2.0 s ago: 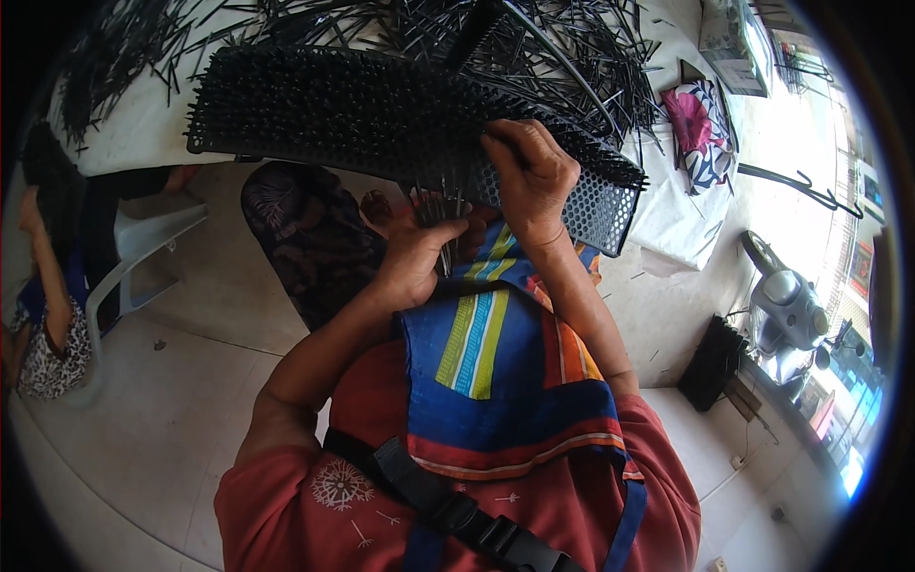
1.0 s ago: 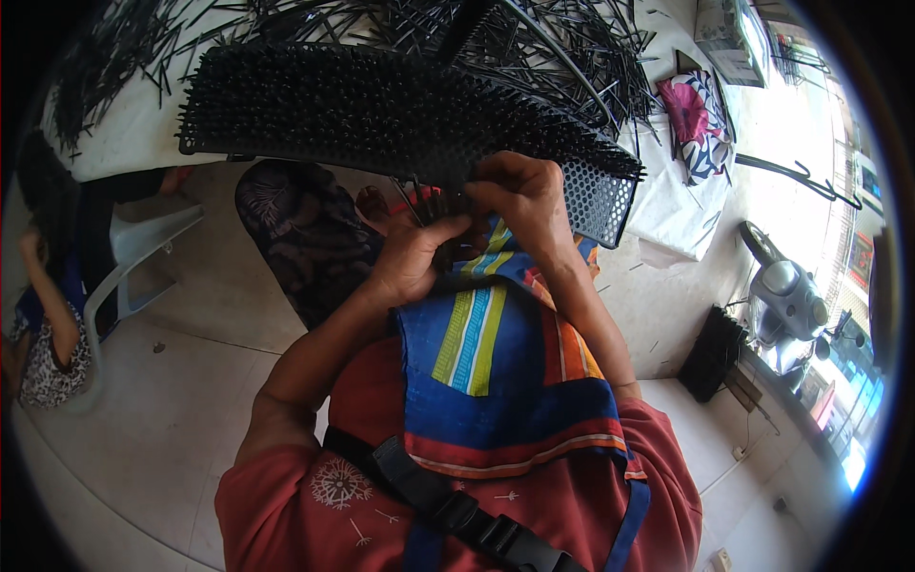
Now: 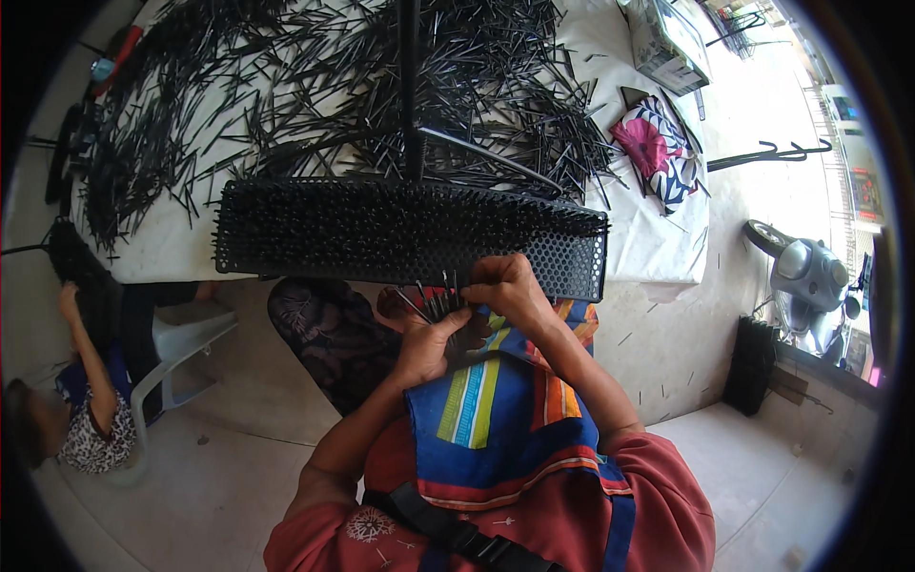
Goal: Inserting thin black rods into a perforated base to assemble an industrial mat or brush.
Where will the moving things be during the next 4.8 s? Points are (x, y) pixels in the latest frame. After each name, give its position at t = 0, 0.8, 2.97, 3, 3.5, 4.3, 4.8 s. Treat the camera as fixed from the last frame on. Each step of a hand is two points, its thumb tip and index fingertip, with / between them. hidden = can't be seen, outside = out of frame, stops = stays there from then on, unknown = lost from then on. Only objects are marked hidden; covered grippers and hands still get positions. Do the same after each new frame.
small bunch of thin black rods: (439, 305) (436, 303) (446, 322) (448, 324) (441, 308) stops
left hand: (466, 308)/(467, 298) (452, 300)/(454, 294) (460, 325)/(468, 315) (462, 331)/(470, 321) (466, 316)/(470, 300) (462, 310)/(465, 290) (466, 312)/(470, 297)
right hand: (468, 292)/(474, 294) (470, 288)/(469, 289) (494, 252)/(498, 247) (493, 250)/(498, 243) (471, 245)/(474, 237) (464, 255)/(466, 246) (471, 288)/(472, 285)

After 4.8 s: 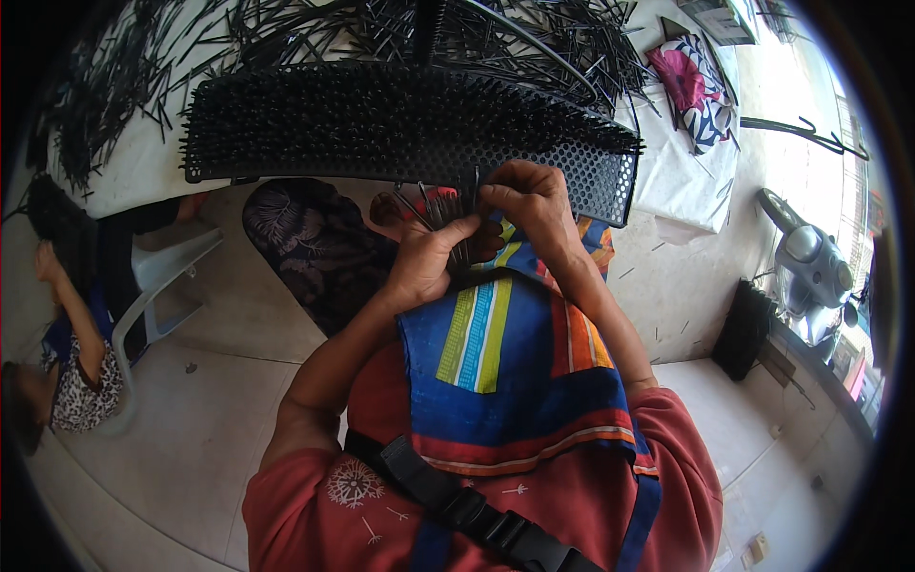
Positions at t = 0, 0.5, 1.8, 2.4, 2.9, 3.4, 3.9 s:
small bunch of thin black rods: (449, 214) (443, 206) (448, 205) (447, 212) (460, 209) (471, 213) (472, 211)
right hand: (484, 192)/(485, 190) (523, 160)/(524, 156) (496, 150)/(492, 136) (488, 195)/(491, 186) (538, 157)/(541, 154) (521, 151)/(528, 142) (509, 152)/(516, 140)

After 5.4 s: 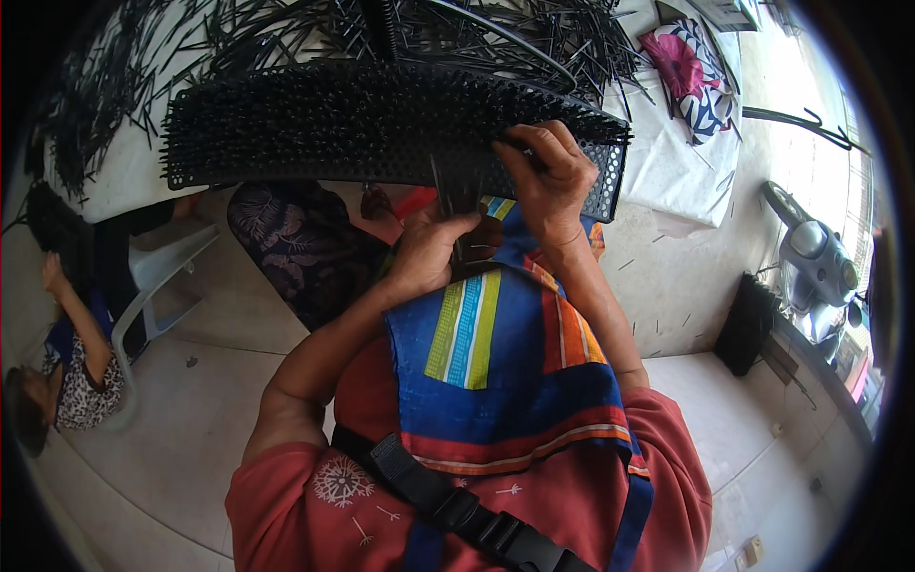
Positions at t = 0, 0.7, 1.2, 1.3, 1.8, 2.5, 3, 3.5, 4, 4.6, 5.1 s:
small bunch of thin black rods: (457, 203) (459, 201) (459, 200) (460, 200) (461, 203) (471, 207) (468, 224) (450, 198) (436, 200) (418, 203) (418, 198)
left hand: (474, 211)/(484, 207) (483, 206)/(497, 208) (478, 207)/(490, 212) (478, 205)/(493, 211) (480, 210)/(492, 213) (488, 219)/(501, 224) (491, 238)/(503, 235) (460, 206)/(475, 198) (452, 207)/(468, 201) (431, 209)/(440, 197) (430, 204)/(438, 185)
right hand: (506, 145)/(512, 135) (517, 169)/(518, 170) (541, 149)/(550, 141) (536, 150)/(545, 142) (533, 162)/(542, 148) (581, 155)/(617, 133) (491, 204)/(489, 175) (473, 182)/(477, 172) (465, 179)/(467, 184) (458, 135)/(459, 123) (435, 184)/(430, 167)

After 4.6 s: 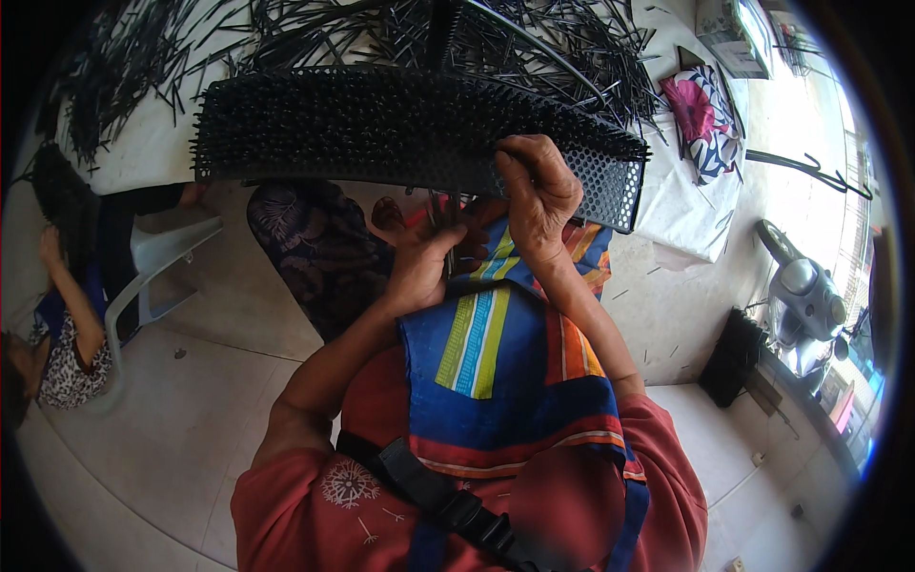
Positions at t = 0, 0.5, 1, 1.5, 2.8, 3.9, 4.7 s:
small bunch of thin black rods: (448, 219) (449, 213) (452, 212) (451, 213) (458, 216) (470, 209) (468, 209)
left hand: (460, 225)/(469, 215) (461, 221)/(469, 204) (461, 218)/(467, 205) (464, 221)/(471, 204) (474, 225)/(484, 212) stops
right hand: (499, 158)/(503, 148) (472, 202)/(472, 186) (463, 150)/(465, 139) (475, 198)/(481, 195) (482, 205)/(489, 204) (517, 160)/(525, 158) (499, 164)/(504, 153)

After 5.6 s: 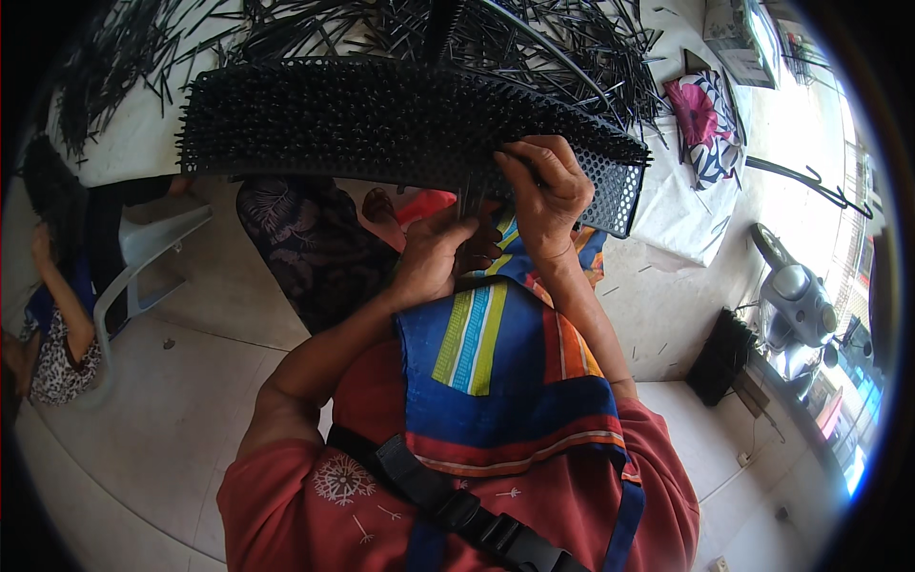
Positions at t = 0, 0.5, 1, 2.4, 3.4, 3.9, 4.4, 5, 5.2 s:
small bunch of thin black rods: (467, 207) (471, 208) (473, 209) (474, 203) (466, 199) (495, 213) hidden hidden hidden
left hand: (469, 219)/(486, 208) (472, 221)/(489, 206) (471, 218)/(486, 205) (473, 216)/(492, 211) (467, 213)/(488, 209) (495, 224)/(517, 233) (496, 216)/(514, 225) (436, 195)/(445, 197) (435, 193)/(441, 192)
right hand: (503, 157)/(511, 149) (504, 160)/(511, 150) (499, 185)/(508, 171) (520, 185)/(520, 180) (515, 164)/(521, 155) (510, 198)/(508, 201) (528, 189)/(529, 188) (550, 171)/(557, 166) (543, 165)/(549, 157)

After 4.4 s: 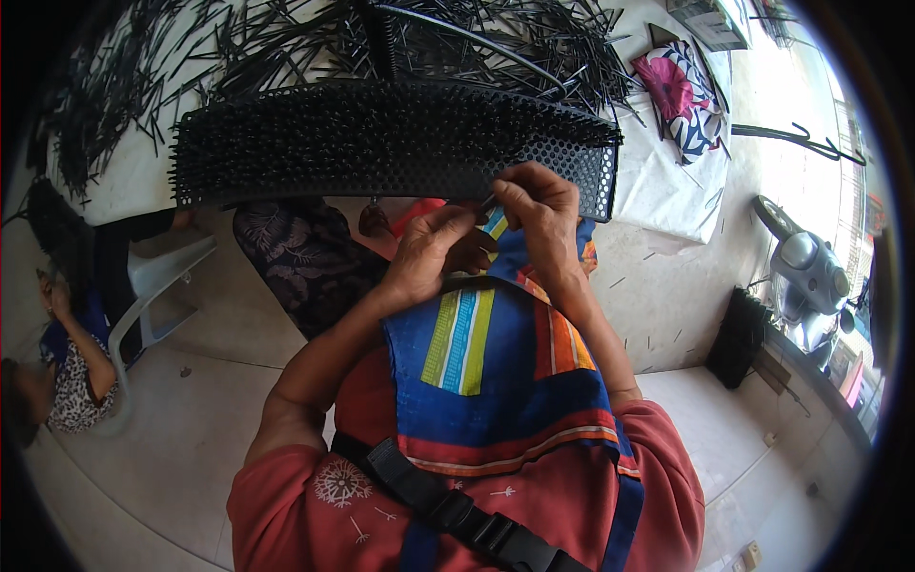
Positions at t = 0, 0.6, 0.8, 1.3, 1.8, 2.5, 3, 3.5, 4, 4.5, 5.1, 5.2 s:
left hand: (469, 215)/(490, 223) (421, 204)/(430, 205) (421, 202)/(426, 201) (432, 219)/(434, 211) outside outside (434, 3)/outside (430, 6)/outside (421, 4)/outside outside outside outside
right hand: (496, 185)/(497, 184) (514, 164)/(519, 158) (506, 159)/(511, 151) (491, 177)/(495, 171) (473, 249)/(475, 239) (476, 255)/(470, 238) (467, 265)/(460, 242) (458, 270)/(455, 246) (462, 266)/(456, 240) (498, 263)/(490, 245) outside outside

